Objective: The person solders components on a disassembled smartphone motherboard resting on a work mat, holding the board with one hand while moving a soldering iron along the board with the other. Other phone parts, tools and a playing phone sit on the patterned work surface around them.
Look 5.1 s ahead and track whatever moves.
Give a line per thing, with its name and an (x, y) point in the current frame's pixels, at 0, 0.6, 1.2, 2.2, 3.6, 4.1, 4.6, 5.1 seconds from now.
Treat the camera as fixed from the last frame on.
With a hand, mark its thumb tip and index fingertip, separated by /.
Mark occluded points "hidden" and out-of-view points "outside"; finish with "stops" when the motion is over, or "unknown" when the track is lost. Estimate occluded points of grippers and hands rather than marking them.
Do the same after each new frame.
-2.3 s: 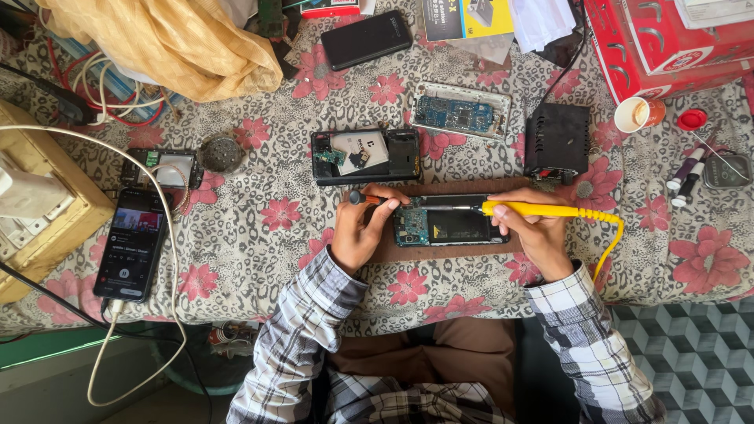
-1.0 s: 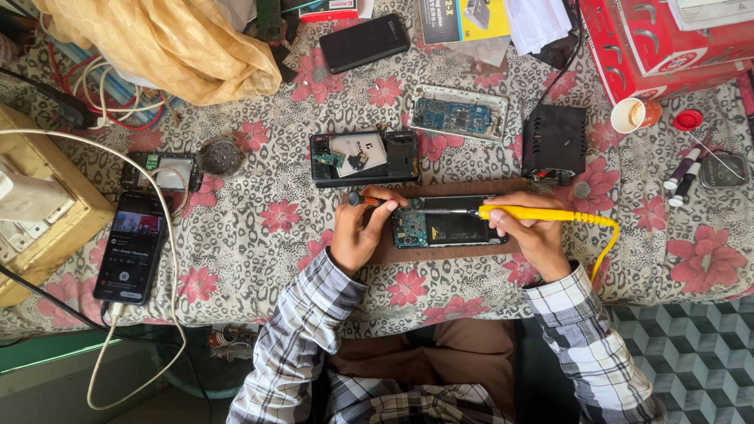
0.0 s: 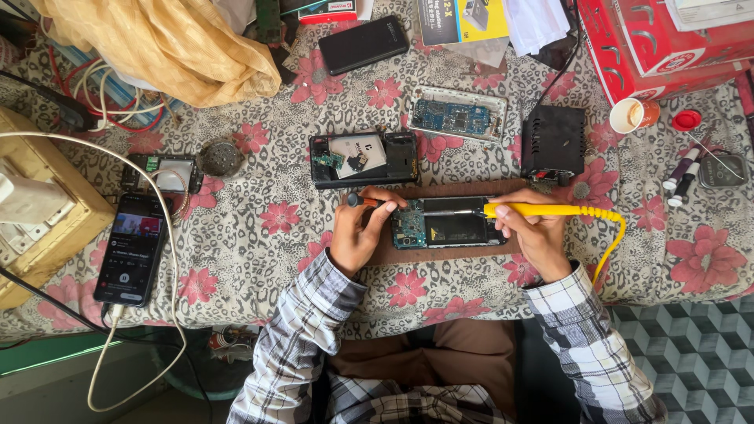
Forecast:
yellow soldering iron: (524, 210) (511, 215) (505, 219) (522, 213) (520, 215) (511, 218) stops
right hand: (501, 208)/(496, 202) (486, 216)/(480, 204) (481, 224)/(477, 208) (497, 212)/(493, 203) (499, 210)/(493, 212) (487, 221)/(481, 213) stops

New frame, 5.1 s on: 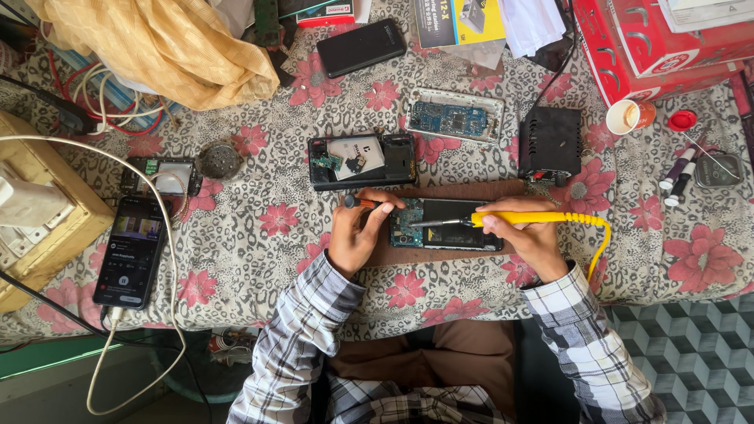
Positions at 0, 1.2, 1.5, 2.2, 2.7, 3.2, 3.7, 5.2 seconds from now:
right hand: (488, 218)/(481, 210) (490, 213)/(485, 205) (487, 214)/(482, 205) (500, 207)/(496, 205) (498, 206)/(495, 204) (496, 209)/(493, 206) stops

